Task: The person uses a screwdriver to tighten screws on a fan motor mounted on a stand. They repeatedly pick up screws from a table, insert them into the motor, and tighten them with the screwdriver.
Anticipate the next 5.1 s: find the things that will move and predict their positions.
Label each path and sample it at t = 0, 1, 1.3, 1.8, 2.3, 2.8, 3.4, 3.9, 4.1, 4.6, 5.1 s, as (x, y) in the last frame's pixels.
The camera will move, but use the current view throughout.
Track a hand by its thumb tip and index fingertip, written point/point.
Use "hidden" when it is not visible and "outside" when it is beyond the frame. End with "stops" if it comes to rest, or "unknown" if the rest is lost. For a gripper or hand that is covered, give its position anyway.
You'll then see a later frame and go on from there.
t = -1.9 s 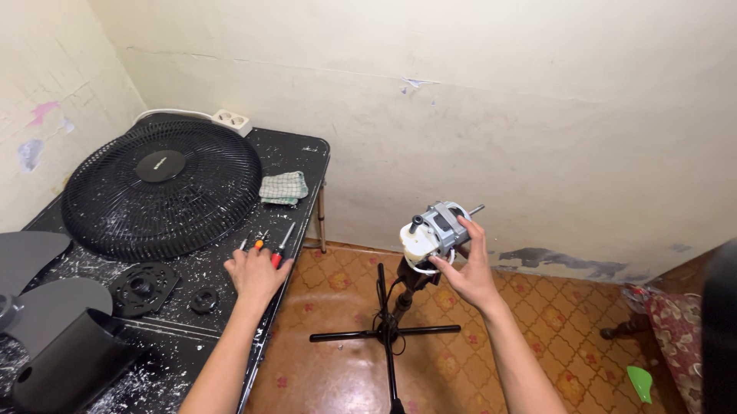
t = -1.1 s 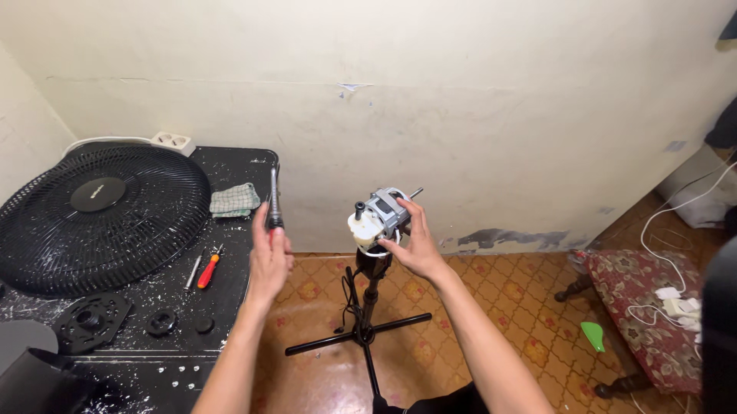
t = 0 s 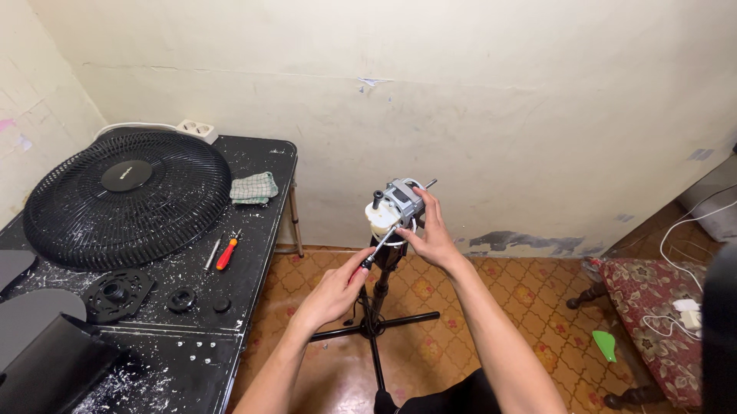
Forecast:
large red and black screwdriver: (368, 262) (367, 264) (369, 268) (371, 269) (373, 271) (382, 272) (378, 268) (366, 262) (365, 264) (365, 277) (444, 250)
left hand: (365, 270)/(372, 247) (363, 274)/(372, 253) (368, 278)/(374, 255) (369, 280)/(376, 258) (371, 281)/(378, 259) (379, 282)/(383, 261) (379, 277)/(384, 259) (369, 269)/(359, 270) (371, 275)/(353, 263) (369, 285)/(365, 278) (391, 255)/(387, 258)
right hand: (398, 231)/(417, 188) (397, 231)/(415, 188) (397, 231)/(415, 188) (397, 232)/(416, 189) (396, 232)/(414, 190) (397, 232)/(415, 190) (398, 231)/(417, 189) (399, 232)/(418, 190) (398, 233)/(418, 191) (411, 251)/(428, 232) (426, 283)/(423, 269)

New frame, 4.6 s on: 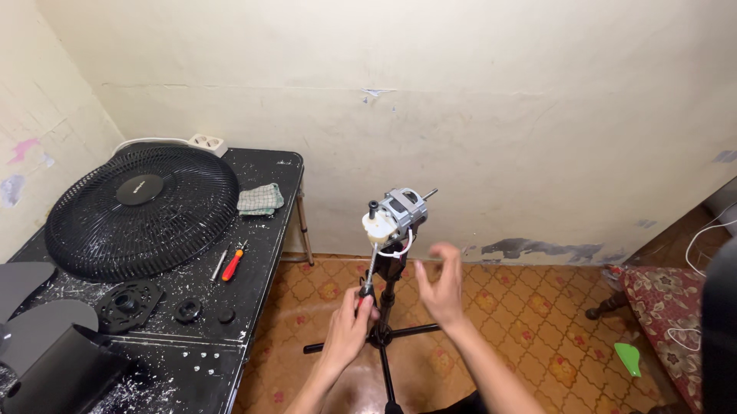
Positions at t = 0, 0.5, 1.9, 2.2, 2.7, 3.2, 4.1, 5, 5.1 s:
large red and black screwdriver: (366, 290) (448, 262) (425, 275) (429, 277) (420, 277) (418, 273) (411, 267) (419, 259) (424, 257)
fan motor on black stand: (394, 216) (394, 216) (379, 204) (393, 212) (395, 205) stops
left hand: (369, 298)/(366, 291) (392, 268)/(389, 271) (399, 250)/(351, 213) (395, 262)/(369, 184) (397, 248)/(396, 187) (396, 244)/(395, 188) (395, 241)/(387, 188) stops
right hand: (413, 264)/(429, 245) (429, 296)/(426, 282) (426, 295)/(431, 268) (430, 299)/(438, 269) (420, 299)/(428, 269) (418, 297)/(426, 265) (412, 283)/(417, 274) (422, 296)/(427, 272) (422, 289)/(434, 265)

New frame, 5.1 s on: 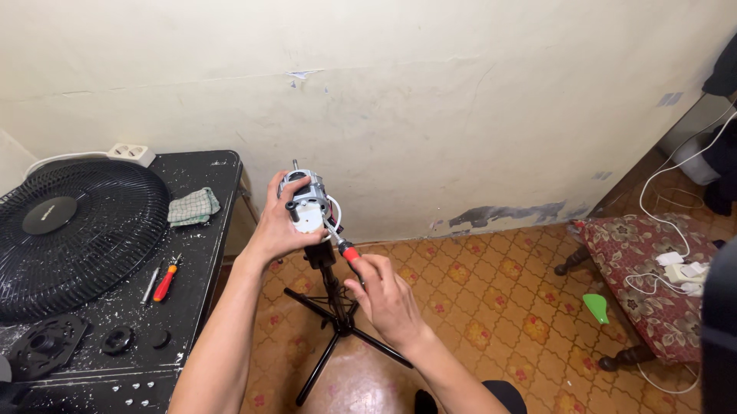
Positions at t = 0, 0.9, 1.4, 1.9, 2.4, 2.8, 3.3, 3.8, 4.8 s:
right hand: (351, 284)/(358, 258) (344, 301)/(360, 278) (356, 292)/(365, 278) (354, 281)/(363, 268) (353, 287)/(354, 254) (348, 276)/(354, 265) (369, 282)/(360, 244) (345, 274)/(351, 267) (344, 276)/(350, 249)

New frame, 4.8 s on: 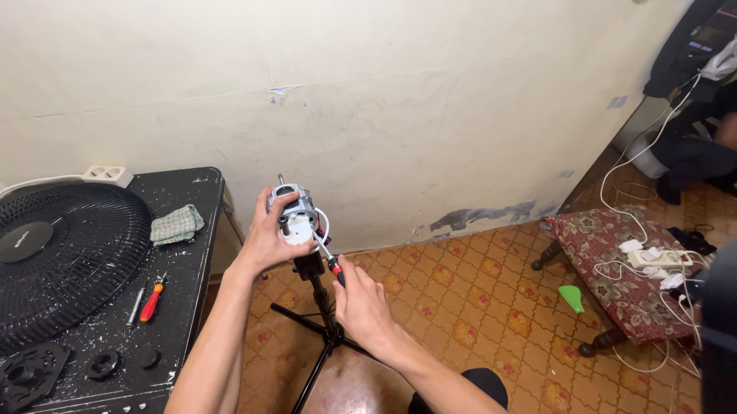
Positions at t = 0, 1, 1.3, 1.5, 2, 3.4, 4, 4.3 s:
large red and black screwdriver: (334, 265) (336, 271) (324, 270) (311, 277) (179, 294) stops
fan motor on black stand: (294, 215) (312, 218) (307, 220) (307, 220) (307, 220) (304, 227) (304, 216) (306, 216)
left hand: (312, 246)/(295, 192) (313, 255)/(292, 232) (311, 298)/(309, 276) (311, 311)/(296, 284) (182, 308)/(169, 295) (334, 274)/(282, 240) (332, 256)/(308, 231) (340, 245)/(283, 214)
right hand: (338, 280)/(342, 254) (333, 278)/(333, 259) (320, 281)/(325, 264) (305, 289)/(312, 273) (315, 221)/(310, 188) (334, 238)/(329, 186) (320, 259)/(329, 210) (311, 229)/(313, 172)

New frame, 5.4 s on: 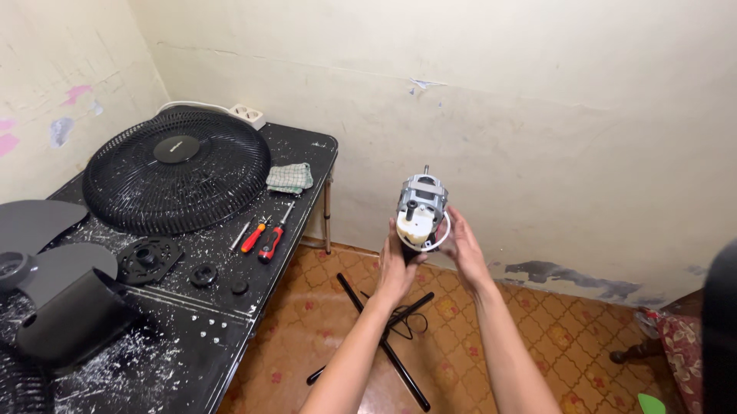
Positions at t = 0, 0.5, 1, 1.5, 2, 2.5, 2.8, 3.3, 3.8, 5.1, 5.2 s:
left hand: (425, 256)/(388, 218) (419, 278)/(417, 265) (440, 259)/(439, 269) (483, 292)/(497, 262) (437, 262)/(437, 246) (440, 268)/(432, 246) (438, 270)/(433, 249) (438, 273)/(433, 253) (438, 268)/(431, 256) (447, 266)/(433, 255) (448, 269)/(438, 252)
right hand: (453, 223)/(448, 207) (446, 256)/(445, 242) (474, 253)/(469, 242) (516, 301)/(460, 278) (454, 251)/(447, 241) (437, 252)/(429, 237) (445, 253)/(442, 247) (455, 248)/(445, 244) (455, 248)/(441, 237) (456, 248)/(442, 245) (454, 250)/(441, 248)

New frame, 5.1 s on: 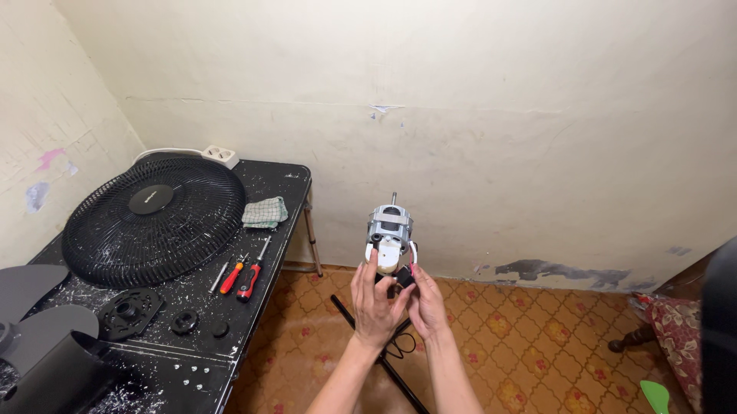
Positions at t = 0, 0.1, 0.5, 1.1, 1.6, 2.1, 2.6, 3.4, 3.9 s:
small black capacitor with red wires: (404, 277) (405, 278) (403, 284) (416, 286) (401, 285) stops
left hand: (409, 285)/(392, 277) (409, 288)/(394, 273) (404, 290)/(398, 278) (388, 283)/(386, 258) (351, 293)/(348, 287) (212, 330)/(206, 324) (163, 369)/(164, 356) (160, 364)/(161, 361) (163, 352)/(166, 345)
right hand: (419, 265)/(405, 264) (418, 267)/(405, 267) (420, 279)/(412, 274) (424, 284)/(421, 261) (423, 277)/(425, 264) (319, 302)/(316, 297) (224, 326)/(212, 319) (235, 323)/(225, 304) (255, 314)/(245, 312)

